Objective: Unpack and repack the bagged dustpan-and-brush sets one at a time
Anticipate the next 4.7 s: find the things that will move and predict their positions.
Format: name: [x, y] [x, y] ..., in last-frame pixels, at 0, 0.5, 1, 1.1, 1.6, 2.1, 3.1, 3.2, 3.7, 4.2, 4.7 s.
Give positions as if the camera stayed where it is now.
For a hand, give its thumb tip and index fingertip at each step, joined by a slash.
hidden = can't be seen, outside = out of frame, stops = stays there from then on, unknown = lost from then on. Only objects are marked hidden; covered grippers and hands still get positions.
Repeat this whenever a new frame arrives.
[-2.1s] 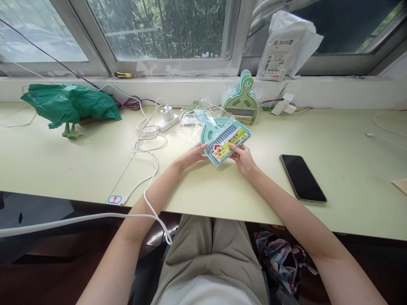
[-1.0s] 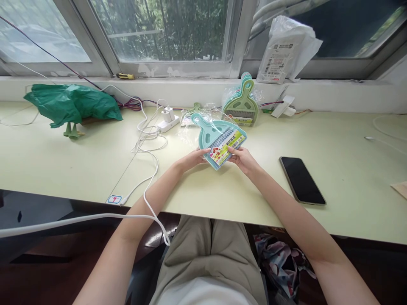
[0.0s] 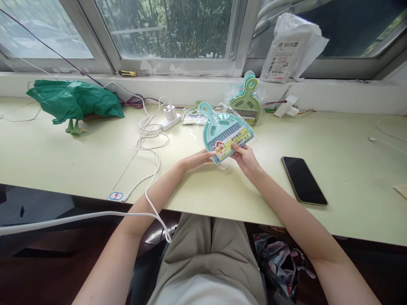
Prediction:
left hand: [218, 152]/[226, 149] [224, 157]/[232, 155] [219, 152]/[220, 146] stops

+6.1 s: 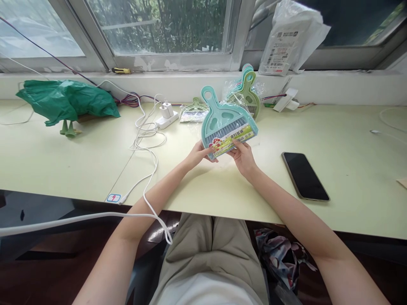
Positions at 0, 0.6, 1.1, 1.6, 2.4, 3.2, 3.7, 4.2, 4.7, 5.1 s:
bagged teal dustpan-and-brush set: [225, 126] [221, 126] [210, 125] [214, 128] [217, 131] [219, 131] [221, 131] [222, 132] [223, 133] [226, 129]
left hand: [218, 149]/[218, 143] [213, 147]/[214, 141] [202, 141]/[207, 137] [201, 143]/[209, 140] [206, 147]/[213, 149] [209, 150]/[216, 148] [211, 152]/[218, 149] [211, 153]/[217, 150] [213, 153]/[217, 149] [211, 139]/[210, 131]
right hand: [233, 139]/[232, 139] [235, 137]/[230, 139] [250, 133]/[248, 127] [240, 140]/[240, 123] [240, 137]/[239, 140] [241, 136]/[241, 137] [242, 134]/[242, 134] [241, 136]/[242, 129] [241, 139]/[241, 136] [244, 137]/[245, 133]

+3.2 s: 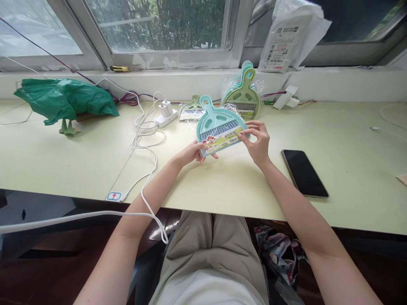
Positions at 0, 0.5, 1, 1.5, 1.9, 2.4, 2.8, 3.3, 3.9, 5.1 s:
left hand: [208, 148]/[215, 146] [210, 150]/[217, 147] [211, 151]/[217, 148] [212, 151]/[217, 147] [210, 137]/[209, 129] [209, 138]/[207, 136] [209, 139]/[204, 137] [211, 140]/[204, 137] [210, 138]/[203, 137] [205, 139]/[201, 136]
right hand: [240, 134]/[240, 135] [241, 132]/[241, 132] [240, 134]/[241, 127] [241, 137]/[240, 133] [244, 135]/[244, 131] [240, 134]/[242, 131] [240, 133]/[242, 131] [231, 139]/[239, 131] [236, 135]/[238, 130] [237, 136]/[239, 139]

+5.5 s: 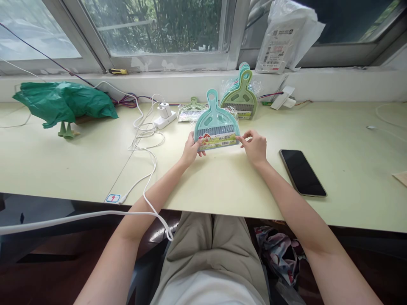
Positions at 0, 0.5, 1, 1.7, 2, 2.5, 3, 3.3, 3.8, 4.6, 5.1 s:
left hand: [205, 139]/[199, 137] [205, 140]/[201, 136] [206, 140]/[202, 137] [205, 140]/[201, 137] [204, 140]/[200, 137] [205, 140]/[201, 137] [206, 140]/[203, 137] [208, 139]/[198, 125] [205, 137]/[202, 138] [205, 135]/[199, 138] [205, 135]/[198, 140]
right hand: [236, 134]/[243, 141] [236, 136]/[241, 136] [236, 138]/[241, 130] [236, 139]/[236, 140] [232, 140]/[235, 140] [230, 141]/[236, 138] [234, 138]/[243, 123] [234, 138]/[235, 134] stops

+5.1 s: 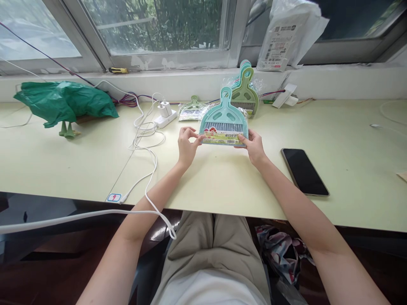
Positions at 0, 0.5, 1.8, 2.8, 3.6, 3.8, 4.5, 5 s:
bagged teal dustpan-and-brush set: [225, 123] [223, 124] [222, 124] [221, 125] [219, 127] [219, 127] [221, 127] [235, 120]
left hand: [206, 134]/[199, 139] [204, 133]/[195, 140] [205, 144]/[210, 137] [199, 141]/[205, 139] [200, 141]/[204, 138] [201, 141]/[203, 139] [200, 140]/[202, 136] [199, 136]/[200, 134]
right hand: [237, 134]/[238, 130] [236, 135]/[237, 129] [235, 135]/[236, 130] [233, 137]/[237, 130] [232, 139]/[236, 130] [233, 138]/[236, 129] [232, 139]/[235, 138] [247, 133]/[248, 131]

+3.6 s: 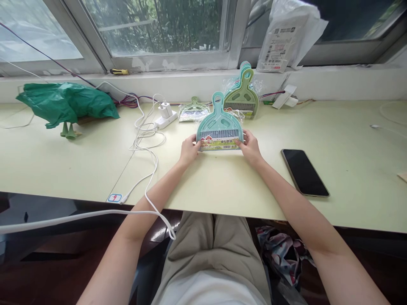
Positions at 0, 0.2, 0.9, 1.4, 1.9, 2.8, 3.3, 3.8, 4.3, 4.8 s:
bagged teal dustpan-and-brush set: [219, 128] [220, 127] [221, 127] [235, 121] [247, 107] [240, 102] stops
right hand: [232, 140]/[236, 130] [233, 139]/[236, 130] [232, 140]/[235, 139] [247, 134]/[248, 131] [259, 121]/[261, 118] [252, 115]/[259, 109] [251, 115]/[257, 112] [253, 114]/[258, 111] [246, 120]/[260, 107] [240, 117]/[268, 105]

